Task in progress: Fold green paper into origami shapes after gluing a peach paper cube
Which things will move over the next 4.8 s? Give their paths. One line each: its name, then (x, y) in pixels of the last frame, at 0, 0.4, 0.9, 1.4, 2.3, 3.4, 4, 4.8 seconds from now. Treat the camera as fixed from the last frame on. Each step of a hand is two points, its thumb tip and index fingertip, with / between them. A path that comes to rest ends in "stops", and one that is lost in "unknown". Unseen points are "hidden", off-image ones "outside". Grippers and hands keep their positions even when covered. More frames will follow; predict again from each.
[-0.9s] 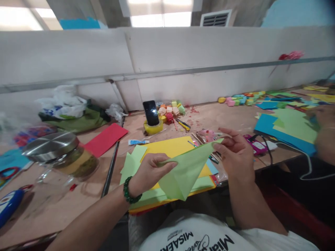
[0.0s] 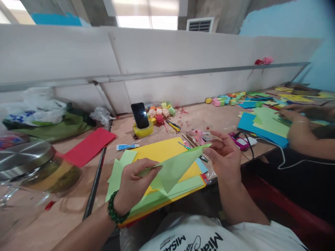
light green folded paper: (175, 169) (172, 173) (173, 175) (175, 174) (173, 179) (168, 188) (164, 165) (164, 160)
left hand: (159, 166)/(160, 169) (161, 168)/(159, 172) (164, 168)/(160, 174) (162, 166)/(162, 172) (161, 171)/(159, 178) (162, 170)/(160, 177) (162, 151)/(160, 154) (179, 205)/(171, 170)
right hand: (201, 147)/(210, 133) (203, 149)/(213, 134) (205, 147)/(214, 136) (207, 150)/(218, 137) (207, 146)/(213, 134) (197, 154)/(197, 142) (169, 153)/(165, 146) (174, 154)/(169, 149)

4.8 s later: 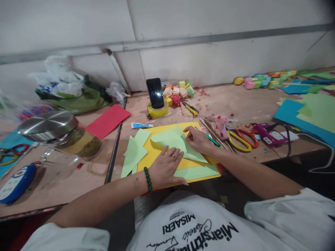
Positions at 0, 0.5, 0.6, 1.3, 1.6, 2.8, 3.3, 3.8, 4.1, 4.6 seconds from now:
light green folded paper: (177, 142) (173, 141) (173, 141) (177, 144) (179, 143) (176, 145) (177, 143) (191, 154) (188, 154) (187, 169)
left hand: (189, 186)/(183, 154) (190, 189)/(183, 156) (190, 189)/(183, 156) (188, 183)/(183, 155) (187, 183)/(182, 154) (172, 165)/(164, 151) (179, 158)/(179, 158) (173, 133)/(172, 133) (176, 137)/(173, 140) (176, 136)/(173, 141)
right hand: (188, 138)/(183, 133) (188, 160)/(188, 162) (188, 162)/(189, 164) (212, 170)/(204, 170) (228, 170)/(216, 172) (211, 167)/(200, 169) (213, 162)/(203, 163) (224, 139)/(211, 133) (204, 152)/(196, 145) (192, 160)/(191, 154)

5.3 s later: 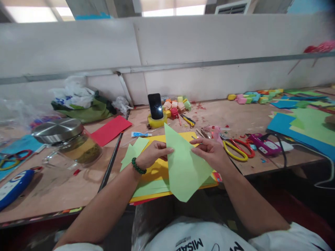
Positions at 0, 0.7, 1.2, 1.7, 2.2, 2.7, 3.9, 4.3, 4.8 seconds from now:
light green folded paper: (185, 165) (187, 153) (184, 144) (179, 161) (181, 156) (179, 156) (180, 155) stops
left hand: (176, 151)/(173, 154) (165, 146)/(176, 142) (156, 139)/(153, 118) (168, 176)/(172, 169) (165, 165)/(164, 170) (164, 160)/(159, 162) (164, 158)/(163, 150) (164, 160)/(164, 150) (162, 161)/(165, 147)
right hand: (190, 150)/(189, 145) (204, 135)/(197, 131) (194, 142)/(193, 141) (197, 168)/(186, 167) (189, 164)/(191, 163) (189, 160)/(190, 154) (191, 159)/(191, 150) stops

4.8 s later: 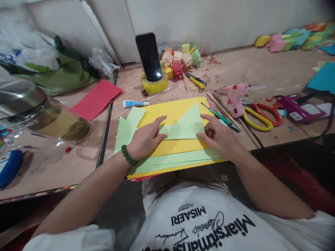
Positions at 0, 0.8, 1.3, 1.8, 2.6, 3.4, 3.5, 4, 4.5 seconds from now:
green craft knife: (220, 117) (220, 117) (220, 117) (220, 117) (220, 117) (220, 117) (220, 117) (218, 112) (224, 124)
left hand: (163, 134)/(165, 118) (167, 138)/(177, 135) (167, 143)/(176, 139) (155, 147)/(158, 144) (157, 147)/(162, 138) (157, 153)/(161, 147) (166, 150)/(164, 147) (184, 141)/(178, 127) (185, 135)/(179, 131)
right hand: (199, 133)/(198, 117) (192, 140)/(184, 138) (196, 144)/(189, 143) (210, 143)/(200, 145) (193, 146)/(191, 148) (209, 136)/(201, 135) (219, 124)/(213, 121) (227, 115)/(222, 116) (225, 128)/(221, 124)

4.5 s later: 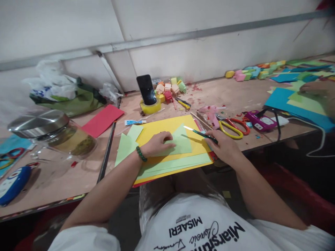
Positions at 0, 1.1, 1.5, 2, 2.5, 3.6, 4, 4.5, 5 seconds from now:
green craft knife: (203, 135) (208, 155) (206, 154) (203, 154) (201, 156) (196, 155) (192, 155) (190, 156) (187, 157)
left hand: (175, 146)/(171, 143) (180, 150)/(184, 139) (180, 150)/(185, 139) (180, 150)/(184, 139) (181, 149)/(184, 139) (175, 146)/(180, 136) (175, 146)/(180, 135) (175, 146)/(180, 136) (170, 143)/(175, 133)
right hand: (206, 138)/(204, 135) (211, 156)/(207, 155) (212, 155)/(208, 155) (209, 155)/(204, 155) (208, 156)/(203, 155) (205, 155)/(200, 154) (202, 155)/(197, 155) (198, 156)/(192, 156) (197, 156)/(191, 156)

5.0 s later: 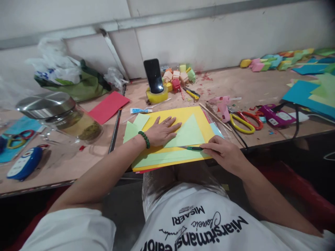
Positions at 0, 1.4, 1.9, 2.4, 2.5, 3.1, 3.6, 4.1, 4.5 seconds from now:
light green folded paper: (188, 134) (187, 134) (188, 134) (188, 133) (188, 133) (185, 137) (184, 135) (178, 123) (179, 128)
green craft knife: (195, 148) (178, 150) (180, 154) (211, 121) (212, 119) (218, 121) stops
left hand: (177, 133)/(181, 124) (176, 134)/(181, 125) (176, 134)/(181, 125) (178, 144)/(169, 134) (176, 142)/(170, 134) (147, 111)/(143, 102) (173, 132)/(171, 137) (166, 131)/(169, 113) (168, 131)/(165, 111)
right hand: (204, 148)/(198, 147) (187, 151)/(183, 149) (190, 154)/(185, 154) (220, 126)/(214, 122) (213, 129)/(209, 124) (196, 143)/(195, 145) (190, 131)/(190, 121) (191, 132)/(189, 120) (195, 134)/(187, 136)

